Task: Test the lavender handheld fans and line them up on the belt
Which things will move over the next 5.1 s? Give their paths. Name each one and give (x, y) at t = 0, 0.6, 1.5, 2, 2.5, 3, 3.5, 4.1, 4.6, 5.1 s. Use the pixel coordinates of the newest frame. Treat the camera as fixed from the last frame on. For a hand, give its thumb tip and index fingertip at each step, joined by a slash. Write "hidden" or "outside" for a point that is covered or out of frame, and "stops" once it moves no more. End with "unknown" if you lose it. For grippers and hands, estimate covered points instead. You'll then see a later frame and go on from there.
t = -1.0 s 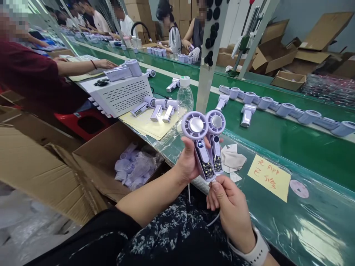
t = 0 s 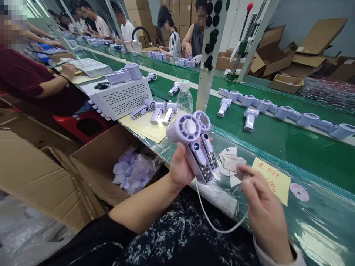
lavender handheld fan: (191, 144) (220, 162) (218, 163) (218, 164) (216, 163) (217, 164) (221, 172) (223, 172) (221, 170) (224, 174)
lavender handheld fan: (206, 138) (278, 177) (254, 180) (253, 184) (255, 184) (257, 184) (254, 188) (255, 194) (257, 197) (263, 203)
white charging cable: (219, 231) (228, 219) stops
left hand: (184, 148)/(204, 150) (229, 185)/(226, 165) (227, 185)/(223, 169) (225, 178)/(218, 171) (224, 175)/(222, 168) (226, 176)/(221, 167) (219, 169)/(219, 162) (224, 176)/(225, 164) (222, 172)/(224, 172) (222, 174)/(224, 172)
right hand: (241, 180)/(237, 186) (265, 189)/(260, 175) (246, 189)/(241, 180) (248, 189)/(239, 183) (250, 190)/(242, 181) (251, 188)/(245, 184) (267, 186)/(242, 182) (268, 192)/(251, 182) (269, 193)/(252, 188) (275, 192)/(255, 195)

